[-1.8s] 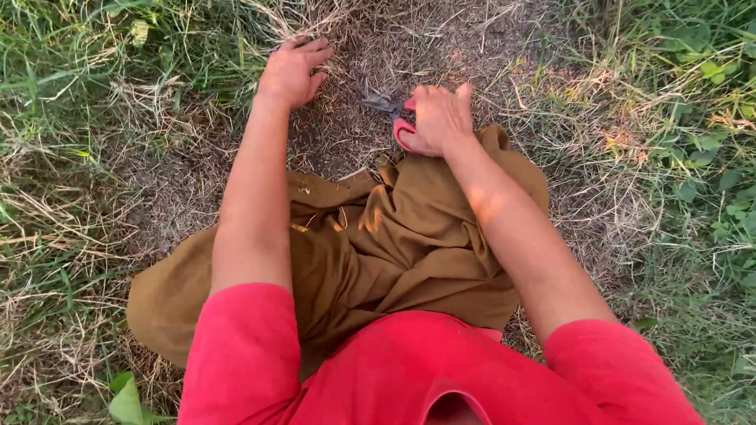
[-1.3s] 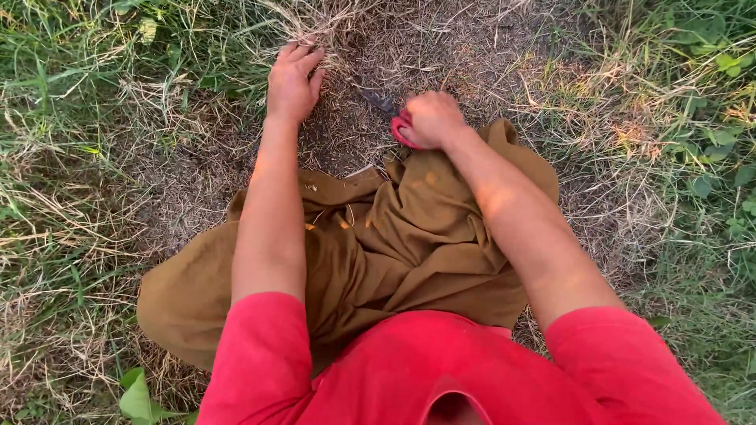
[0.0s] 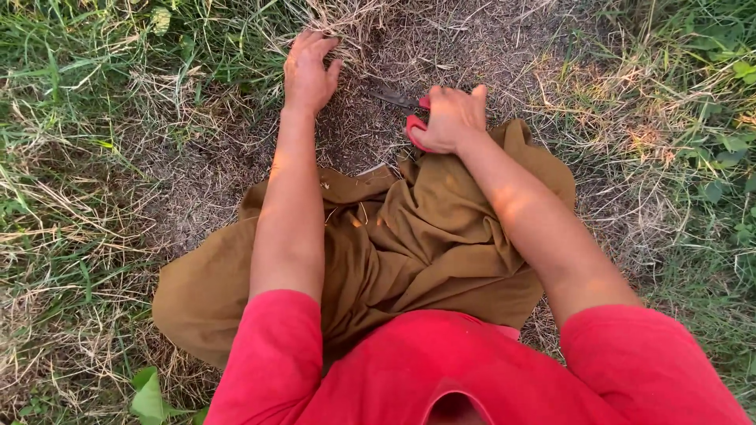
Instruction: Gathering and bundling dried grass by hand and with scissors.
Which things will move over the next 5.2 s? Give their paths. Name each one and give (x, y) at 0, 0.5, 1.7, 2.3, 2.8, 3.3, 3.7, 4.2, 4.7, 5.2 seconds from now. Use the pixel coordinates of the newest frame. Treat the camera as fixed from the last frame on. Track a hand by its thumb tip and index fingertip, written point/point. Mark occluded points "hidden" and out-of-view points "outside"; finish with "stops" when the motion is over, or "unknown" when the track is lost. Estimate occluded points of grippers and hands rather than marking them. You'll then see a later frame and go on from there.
red-handled scissors: (413, 107) (402, 99) (395, 106) (402, 96) (398, 103) (400, 89) (394, 94) (406, 89) (401, 98) (413, 96)
left hand: (338, 62)/(335, 39) (333, 56)/(331, 38) (336, 55)/(326, 49) (344, 62)/(341, 43) (333, 70)/(336, 55) (333, 59)/(333, 44) (331, 54)/(329, 45) (329, 36)/(327, 35) (329, 34)/(326, 31) (340, 51)/(336, 33)
right hand: (410, 125)/(432, 105) (412, 117)/(425, 98) (385, 121)/(413, 129) (402, 113)/(422, 89) (388, 117)/(416, 124) (399, 108)/(422, 80) (395, 112)/(418, 113) (399, 114)/(429, 86) (395, 117)/(426, 109) (402, 121)/(429, 91)

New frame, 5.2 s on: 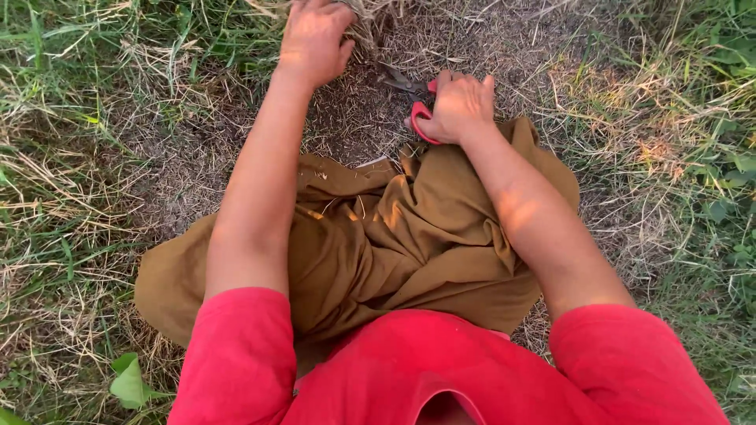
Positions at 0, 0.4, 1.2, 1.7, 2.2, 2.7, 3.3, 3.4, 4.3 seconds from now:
red-handled scissors: (423, 93) (404, 89) (397, 98) (418, 90) (383, 103) (381, 102) (374, 96) (373, 96) (381, 114)
bunch of dry and green grass: (357, 17) (355, 20) (346, 25) (345, 28) (335, 27) (339, 31) (345, 30) (343, 28) (339, 31)
left hand: (350, 42)/(347, 22) (339, 77)/(348, 19) (325, 45)/(338, 23) (331, 49)/(334, 12) (322, 50)/(319, 21) (322, 53)/(328, 16) (339, 50)/(331, 19) (338, 51)/(330, 21) (325, 46)/(322, 19)
right hand: (410, 118)/(440, 89) (404, 108)/(429, 96) (397, 121)/(416, 92) (407, 100)/(424, 116) (385, 122)/(403, 102) (377, 118)/(408, 122) (374, 112)/(398, 94) (375, 115)/(399, 100) (381, 129)/(403, 114)

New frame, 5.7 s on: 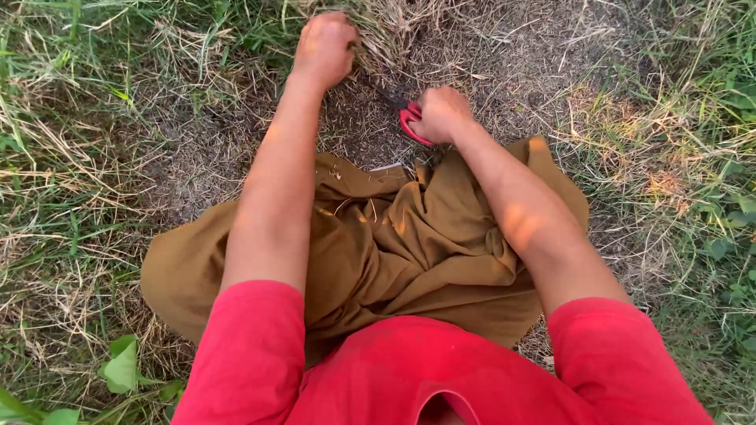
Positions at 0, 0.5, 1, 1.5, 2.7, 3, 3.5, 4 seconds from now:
red-handled scissors: (406, 110) (401, 103) (446, 108) (421, 92) (431, 92) (412, 89) (412, 99) (401, 96)
bunch of dry and green grass: (371, 31) (378, 30) (400, 26) (392, 25) (389, 20) (387, 22) (380, 14) (379, 21)
left hand: (349, 49)/(357, 39) (351, 40)/(360, 30) (372, 61)/(397, 45) (366, 27)/(371, 30) (365, 43)/(366, 34) (364, 32)/(366, 25) (359, 35)/(362, 29) (361, 40)/(366, 29)
right hand: (407, 122)/(425, 119) (404, 117)/(425, 110) (446, 128)/(463, 110) (430, 110)/(442, 101) (437, 109)/(443, 97) (426, 100)/(431, 108) (409, 117)/(432, 109) (425, 88)/(429, 95)

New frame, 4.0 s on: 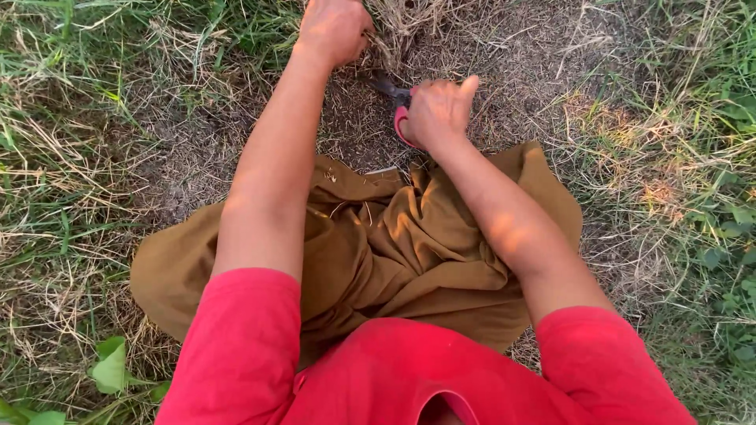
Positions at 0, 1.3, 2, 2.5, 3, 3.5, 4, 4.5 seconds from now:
red-handled scissors: (402, 99) (413, 86) (420, 96) (408, 91) (455, 97) (429, 92) (435, 106) (425, 93)
bunch of dry and green grass: (383, 24) (401, 17) (399, 18) (402, 20) (418, 13) (407, 16) (397, 19) (406, 23)
left hand: (363, 41)/(369, 31) (373, 21)/(379, 19) (373, 23)/(382, 23) (376, 18)/(387, 15) (377, 64)/(407, 18) (379, 25)/(383, 27) (375, 16)/(382, 11) (379, 33)/(389, 24)
right hand: (426, 92)/(430, 100) (429, 77)/(437, 90) (417, 111)/(444, 91) (397, 102)/(426, 109) (452, 117)/(475, 106) (438, 97)/(450, 103) (415, 128)/(454, 119) (414, 111)/(448, 90)

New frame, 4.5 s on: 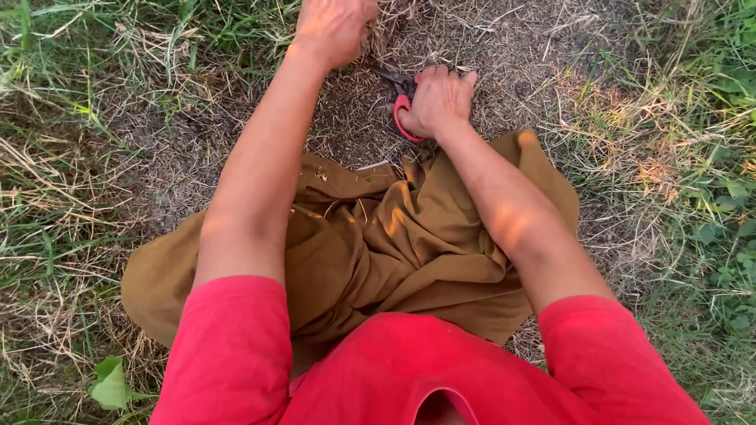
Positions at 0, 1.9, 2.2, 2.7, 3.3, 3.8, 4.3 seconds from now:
red-handled scissors: (405, 87) (401, 81) (398, 94) (395, 106) (399, 99) (399, 98) (421, 106)
bunch of dry and green grass: (380, 17) (375, 16) (380, 8) outside outside outside outside
left hand: (353, 28)/(363, 19) (360, 32)/outside (375, 46)/(391, 30) (379, 45)/(371, 47) (375, 38)/(376, 33) (364, 34)/(364, 32) (351, 34)/(366, 17)
right hand: (396, 106)/(429, 82) (386, 114)/(428, 77) (379, 122)/(428, 87) (393, 128)/(416, 117) (378, 126)/(429, 95) (401, 113)/(419, 117) (403, 140)/(450, 99)

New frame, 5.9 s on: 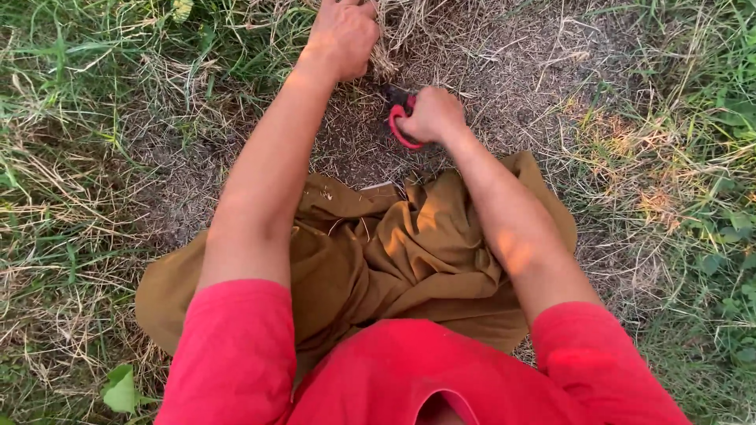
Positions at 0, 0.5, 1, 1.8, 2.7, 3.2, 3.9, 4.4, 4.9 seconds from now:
red-handled scissors: (399, 104) (400, 112) (395, 108) (442, 119) (427, 134) stops
bunch of dry and green grass: (383, 24) (378, 30) (378, 26) (366, 34) (331, 57) (350, 52) (333, 62) (365, 62) (380, 59)
left hand: (357, 56)/(364, 41) (352, 43)/(355, 32) (354, 36)/(361, 17) (342, 44)/(347, 24) (353, 77)/(332, 76) (367, 88)/(365, 84) (353, 88)/(345, 83) (394, 110)/(391, 91) (344, 6)/(380, 5)
right hand: (399, 122)/(424, 124) (381, 142)/(430, 107) (393, 124)/(413, 131) (459, 131)/(474, 112) (360, 114)/(367, 89) (379, 74)/(394, 52) (352, 124)/(365, 112) (369, 102)/(377, 83) (394, 103)/(390, 74)

